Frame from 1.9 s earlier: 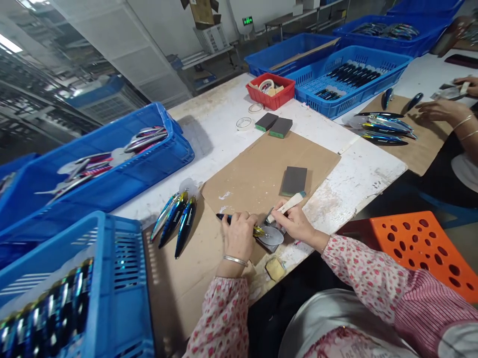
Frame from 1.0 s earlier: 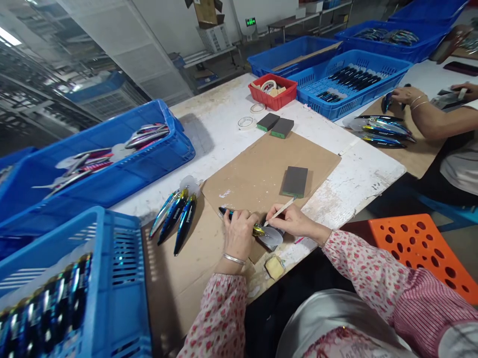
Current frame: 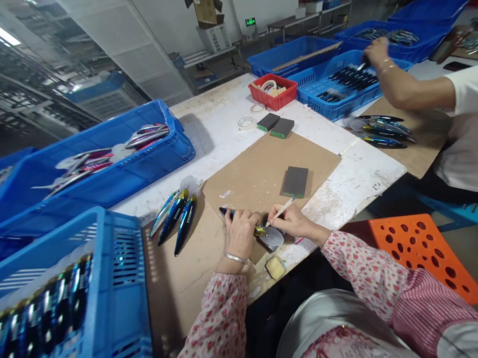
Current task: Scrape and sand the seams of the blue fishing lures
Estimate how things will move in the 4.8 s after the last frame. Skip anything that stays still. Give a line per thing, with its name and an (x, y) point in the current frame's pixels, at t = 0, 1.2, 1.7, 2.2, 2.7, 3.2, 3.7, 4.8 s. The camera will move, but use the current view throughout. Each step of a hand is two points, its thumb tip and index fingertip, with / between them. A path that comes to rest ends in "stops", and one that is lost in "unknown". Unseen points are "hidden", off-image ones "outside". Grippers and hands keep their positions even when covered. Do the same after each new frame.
blue fishing lure: (254, 227) (255, 227) (255, 227) (250, 230) (250, 246) (246, 250) stops
white-handled scraper knife: (282, 210) (287, 212) (287, 207) (328, 183) (332, 185) stops
dark gray sanding sponge: (295, 182) (295, 182) (295, 182) (295, 182) (291, 182) (264, 201) (251, 207) (259, 209)
left hand: (250, 224)/(261, 220) (249, 226)/(259, 224) (248, 226)/(258, 223) (245, 233)/(253, 227) (253, 244)/(255, 238) stops
right hand: (272, 222)/(272, 223) (275, 225)/(275, 225) (275, 220)/(277, 222) (331, 180)/(321, 173) (289, 196)/(284, 173) (257, 216)/(257, 206) stops

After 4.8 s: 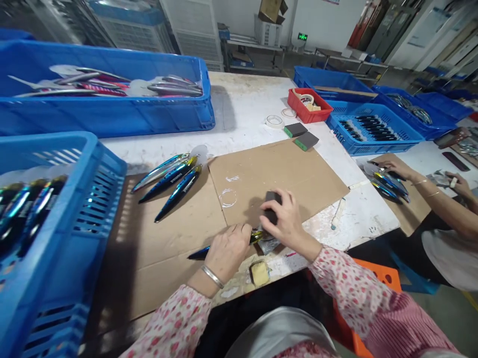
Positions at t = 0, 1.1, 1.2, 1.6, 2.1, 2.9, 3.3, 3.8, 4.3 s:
blue fishing lure: (232, 246) (233, 244) (232, 244) (231, 243) (253, 252) (256, 249) stops
dark gray sanding sponge: (273, 208) (280, 209) (279, 208) (269, 207) (289, 202) (279, 201) (278, 208) (277, 210) (271, 218)
left hand: (245, 241)/(247, 237) (243, 240)/(247, 238) (243, 240)/(247, 238) (243, 241)/(247, 235) (260, 247)/(256, 236) (264, 247)/(259, 237) stops
right hand: (263, 216)/(262, 208) (266, 215)/(264, 209) (266, 215)/(265, 209) (261, 216)/(260, 209) (280, 201)/(280, 195) (271, 211)/(271, 205) (271, 213)/(271, 208) (271, 216)/(270, 211) (269, 218)/(267, 213)

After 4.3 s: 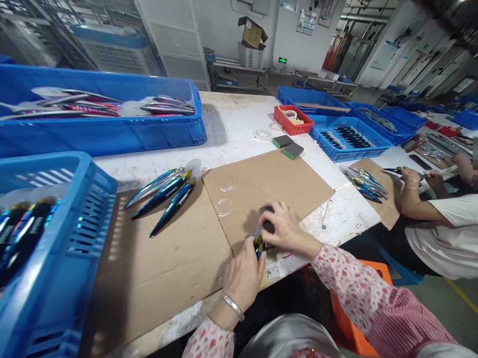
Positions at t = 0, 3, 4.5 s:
blue fishing lure: (255, 255) (238, 245) (234, 254)
dark gray sanding sponge: (267, 221) (274, 203) (276, 205)
left hand: (261, 251)/(256, 244) (244, 245)/(241, 242) (242, 249)/(244, 244)
right hand: (265, 223)/(262, 218) (256, 216)/(258, 205) (267, 213)/(266, 208)

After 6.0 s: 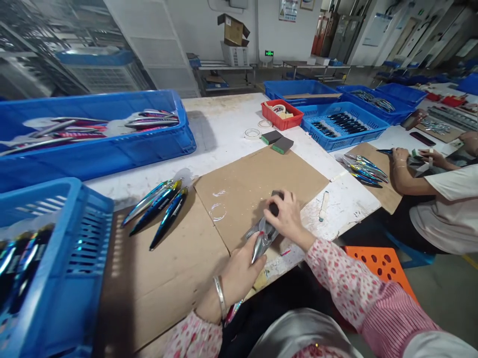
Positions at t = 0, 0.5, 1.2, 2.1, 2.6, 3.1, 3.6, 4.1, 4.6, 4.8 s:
blue fishing lure: (250, 262) (258, 259) (250, 256) (252, 254) (239, 248) (238, 248) (238, 249) stops
dark gray sanding sponge: (276, 204) (274, 201) (276, 197) (271, 194) (281, 202) (268, 204) (256, 207) (271, 203) (253, 206) (275, 204)
left hand: (262, 254)/(262, 234) (264, 256)/(260, 236) (263, 249)/(264, 237) (262, 250)/(260, 236) (247, 247)/(253, 229) (245, 246)/(248, 237) (247, 247)/(247, 238) stops
right hand: (266, 209)/(267, 204) (265, 210)/(265, 205) (269, 213)/(267, 208) (264, 205)/(265, 201) (271, 210)/(272, 204) (262, 214)/(259, 208) (257, 216)/(255, 209) (262, 214)/(258, 209) (255, 215)/(254, 209) (263, 214)/(261, 209)

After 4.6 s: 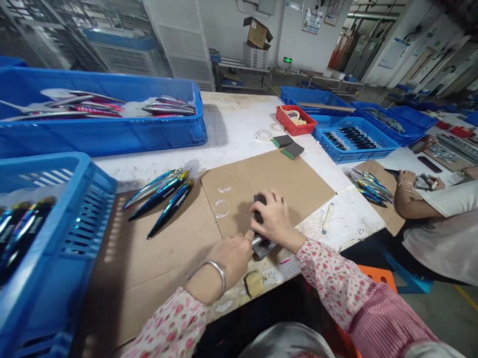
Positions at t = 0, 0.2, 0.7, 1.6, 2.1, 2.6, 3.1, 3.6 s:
blue fishing lure: (239, 253) (241, 254) (240, 253) (249, 255) (248, 263) (247, 256) (247, 258) (245, 260)
dark gray sanding sponge: (259, 209) (281, 210) (269, 208) (273, 204) (267, 216) (272, 205) (273, 198) (265, 214)
right hand: (260, 219)/(260, 212) (268, 219)/(266, 213) (265, 217)/(264, 212) (266, 210)/(269, 203) (256, 217)/(257, 209) (261, 212)/(263, 206) (267, 201)/(268, 197) (258, 212)/(260, 206)

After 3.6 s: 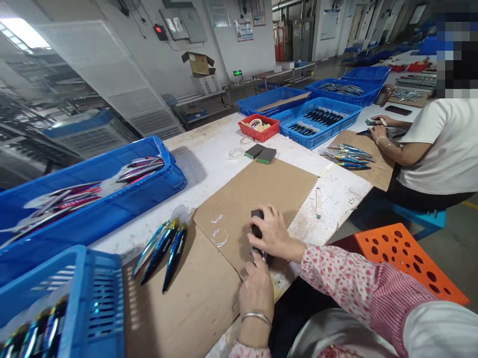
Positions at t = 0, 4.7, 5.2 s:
blue fishing lure: (258, 271) outside (80, 334)
left hand: (258, 264)/(253, 249) outside (113, 335)/(111, 310)

